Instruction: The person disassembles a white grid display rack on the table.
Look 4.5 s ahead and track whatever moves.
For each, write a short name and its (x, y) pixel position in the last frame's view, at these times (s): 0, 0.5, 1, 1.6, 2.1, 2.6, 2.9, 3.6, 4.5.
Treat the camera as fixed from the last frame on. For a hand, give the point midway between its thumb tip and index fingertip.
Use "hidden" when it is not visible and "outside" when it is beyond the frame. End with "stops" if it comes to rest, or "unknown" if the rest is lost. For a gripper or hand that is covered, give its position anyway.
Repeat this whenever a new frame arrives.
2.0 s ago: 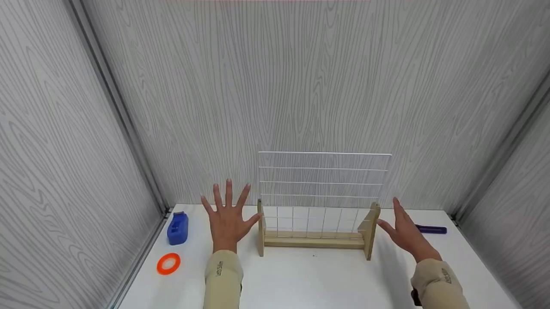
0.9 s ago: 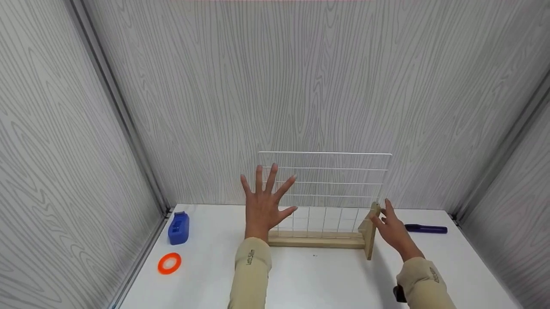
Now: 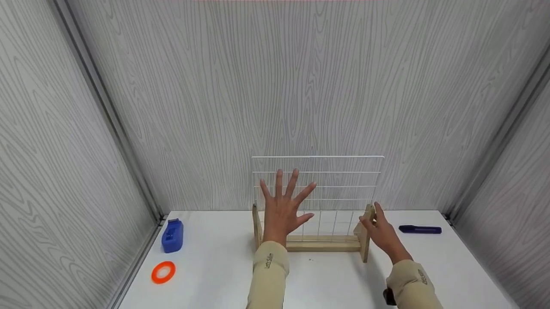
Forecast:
left hand: (311, 195) (326, 197) (331, 202) (329, 199) (324, 192) (317, 192) stops

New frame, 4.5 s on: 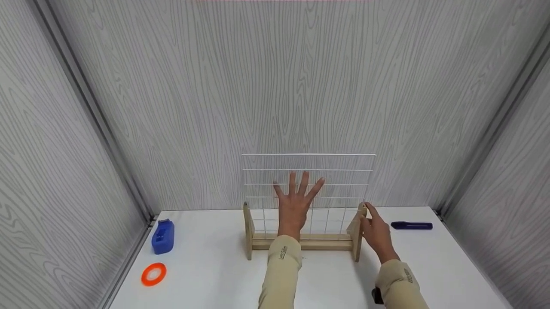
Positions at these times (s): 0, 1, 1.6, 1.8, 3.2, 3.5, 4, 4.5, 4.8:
white wire grid panel: (307, 197) (305, 186) (307, 176) (305, 173) (310, 160) (309, 157) (307, 151) stops
left hand: (309, 188) (308, 173) (310, 162) (308, 160) (313, 147) (313, 146) (310, 138) stops

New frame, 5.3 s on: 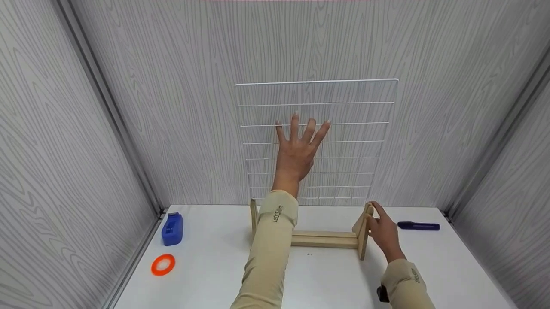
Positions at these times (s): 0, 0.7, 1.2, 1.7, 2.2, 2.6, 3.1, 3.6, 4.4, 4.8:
white wire grid panel: (313, 143) (312, 145) (307, 145) (306, 149) (304, 155) (299, 159) (297, 161) (296, 171) (287, 184) (287, 186)
wooden rack stand: (308, 239) (308, 240) (311, 235) (314, 231) (314, 231) (315, 233) (315, 235) (316, 236) (320, 237) (323, 239)
left hand: (317, 132) (315, 132) (311, 133) (310, 137) (308, 145) (303, 150) (300, 152) (298, 161) (290, 174) (291, 177)
right hand: (366, 203) (365, 206) (368, 208) (370, 210) (373, 206) (374, 210) (374, 217) (375, 220) (379, 227) (380, 228)

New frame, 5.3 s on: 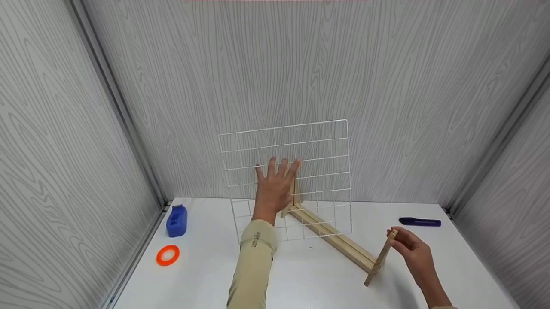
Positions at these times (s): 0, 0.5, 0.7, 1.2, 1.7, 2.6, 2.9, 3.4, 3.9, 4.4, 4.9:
white wire grid panel: (289, 184) (287, 191) (285, 194) (284, 197) (284, 200) (284, 203) (283, 206) (281, 213) (280, 220) (281, 229) (281, 236)
wooden rack stand: (330, 235) (334, 237) (336, 238) (339, 238) (345, 240) (349, 240) (348, 240) (350, 241) (354, 239) (357, 238) (358, 238)
left hand: (292, 173) (291, 179) (289, 182) (287, 185) (288, 187) (288, 190) (287, 193) (285, 200) (284, 205) (284, 213) (283, 221)
right hand: (385, 229) (389, 234) (391, 237) (394, 241) (398, 247) (397, 248) (396, 250) (399, 252) stops

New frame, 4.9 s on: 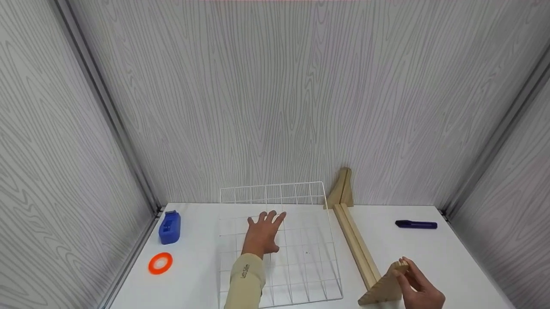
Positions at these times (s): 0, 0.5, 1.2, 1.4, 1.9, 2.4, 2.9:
white wire grid panel: (277, 241) (277, 245) (276, 249) (276, 250) (276, 259) (278, 263) (278, 266)
left hand: (278, 226) (278, 230) (277, 234) (278, 235) (278, 246) (279, 251) (280, 255)
right hand: (398, 258) (397, 257) (394, 256) (390, 256) stops

